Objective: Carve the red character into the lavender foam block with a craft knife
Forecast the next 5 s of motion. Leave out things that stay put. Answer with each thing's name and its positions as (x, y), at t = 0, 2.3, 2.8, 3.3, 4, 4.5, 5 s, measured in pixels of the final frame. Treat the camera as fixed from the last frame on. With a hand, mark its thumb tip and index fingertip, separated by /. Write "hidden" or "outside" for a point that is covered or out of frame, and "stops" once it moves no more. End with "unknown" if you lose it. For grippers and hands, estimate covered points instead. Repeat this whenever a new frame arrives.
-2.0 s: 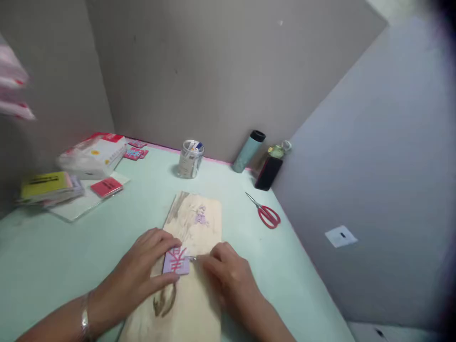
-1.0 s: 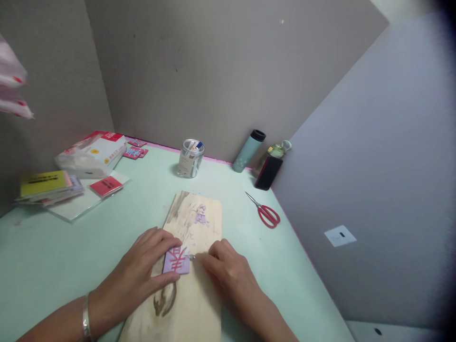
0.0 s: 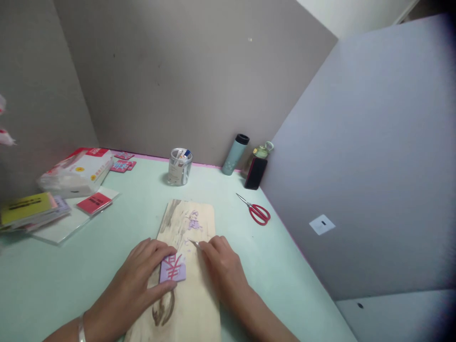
silver craft knife: (195, 244) (207, 264) (199, 254) (207, 244) (188, 263) stops
right hand: (210, 253)/(199, 246) (239, 186)/(241, 185) (206, 265)/(206, 262) (216, 252)/(203, 243) (207, 272)/(190, 264) stops

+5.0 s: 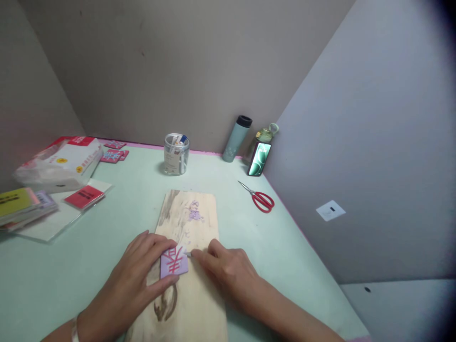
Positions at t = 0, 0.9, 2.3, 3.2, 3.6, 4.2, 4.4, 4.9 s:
silver craft knife: (190, 255) (189, 255) (187, 254) (188, 251) (190, 248) (214, 231) (212, 237) (198, 276)
left hand: (174, 272)/(176, 247) (175, 271)/(176, 246) (175, 271)/(177, 246) (175, 270)/(176, 245) (175, 269)/(176, 245) (167, 261)/(179, 245) (173, 270)/(178, 247) (183, 271)/(183, 263)
right hand: (208, 264)/(194, 259) (207, 264)/(192, 258) (204, 263)/(188, 255) (208, 260)/(193, 254) (212, 255)/(200, 251) (218, 235)/(209, 218) (212, 239)/(202, 229) (191, 277)/(194, 264)

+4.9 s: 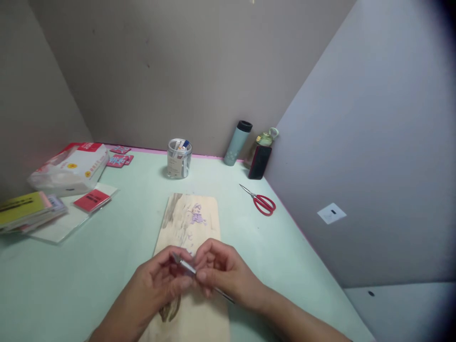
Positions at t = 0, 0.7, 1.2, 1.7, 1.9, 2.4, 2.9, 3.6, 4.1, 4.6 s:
silver craft knife: (201, 276) (193, 279) (220, 277) (227, 238) (226, 238) (229, 266) (223, 277) (219, 278) (218, 284) (218, 283)
left hand: (187, 272)/(186, 264) (184, 274)/(180, 275) (190, 279)/(193, 264) (181, 271)/(179, 243) (180, 274)/(178, 247) (176, 277)/(181, 242) (183, 278)/(185, 243) stops
right hand: (195, 277)/(197, 265) (203, 269)/(187, 284) (207, 285)/(189, 258) (221, 236)/(213, 240) (219, 238)/(209, 239) (199, 265)/(204, 268) (194, 270)/(200, 279) stops

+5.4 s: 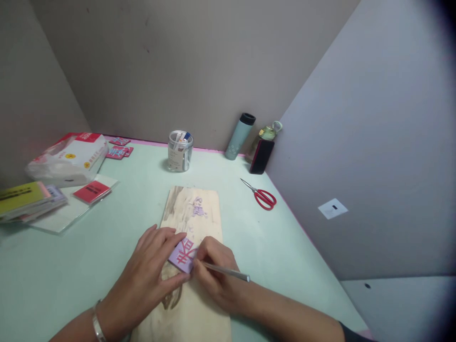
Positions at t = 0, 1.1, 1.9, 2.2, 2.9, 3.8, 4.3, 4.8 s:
silver craft knife: (221, 270) (225, 254) (223, 256) (223, 255) (224, 253) (225, 252) (223, 258) (224, 258)
left hand: (186, 267)/(187, 235) (181, 269)/(171, 262) (183, 271)/(172, 263) (184, 270)/(172, 263) (185, 272)/(172, 262) (185, 272)/(172, 263) (185, 271)/(181, 247) (185, 271)/(186, 244)
right hand: (198, 262)/(202, 269) (200, 251)/(208, 259) (198, 252)/(206, 261) (199, 252)/(206, 261) (199, 251)/(206, 259) (199, 251)/(207, 258) (199, 253)/(206, 263) (201, 250)/(207, 260)

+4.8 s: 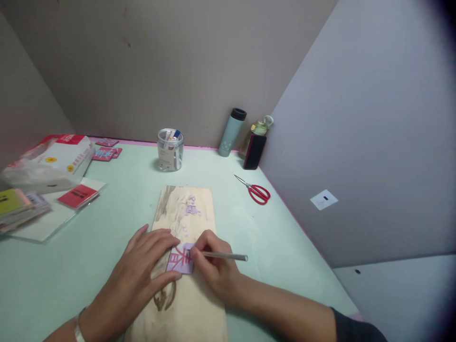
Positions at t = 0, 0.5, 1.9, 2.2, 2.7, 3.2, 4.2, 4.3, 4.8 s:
silver craft knife: (218, 256) (218, 253) (223, 252) (221, 250) (224, 252) (220, 232) (225, 236) (224, 239) (226, 254)
left hand: (179, 271)/(179, 244) (179, 271)/(178, 243) (177, 270)/(179, 242) (177, 270)/(178, 242) (177, 270)/(179, 243) (177, 264)/(176, 233) (170, 264)/(177, 232) (173, 263)/(177, 232) (168, 269)/(177, 231)
right hand: (194, 249)/(201, 259) (193, 251)/(201, 260) (196, 245)/(204, 256) (197, 242)/(203, 252) (196, 245)/(204, 254) (196, 235)/(202, 240) (201, 233)/(198, 241) (199, 235)/(198, 243) (197, 248)/(198, 253)

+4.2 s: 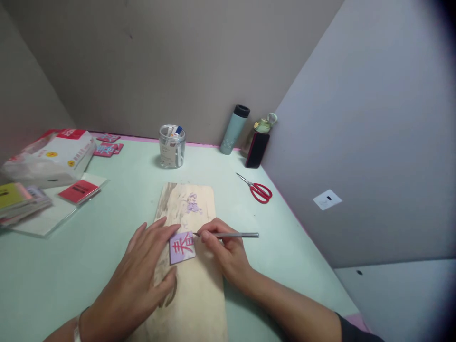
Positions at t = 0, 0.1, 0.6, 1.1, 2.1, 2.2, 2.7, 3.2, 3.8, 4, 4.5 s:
silver craft knife: (227, 235) (225, 237) (228, 253) (225, 245) (210, 252) (210, 251) (206, 250) (205, 244) (204, 243) (206, 241) (209, 242)
right hand: (203, 231)/(199, 239) (201, 232)/(199, 241) (198, 246)/(199, 250) (192, 246)/(200, 255) (186, 245)/(191, 261) (186, 244)/(191, 260) (184, 245)/(190, 260) (182, 243)/(191, 256) (182, 244)/(190, 256) (183, 243)/(190, 255) (184, 241)/(191, 254)

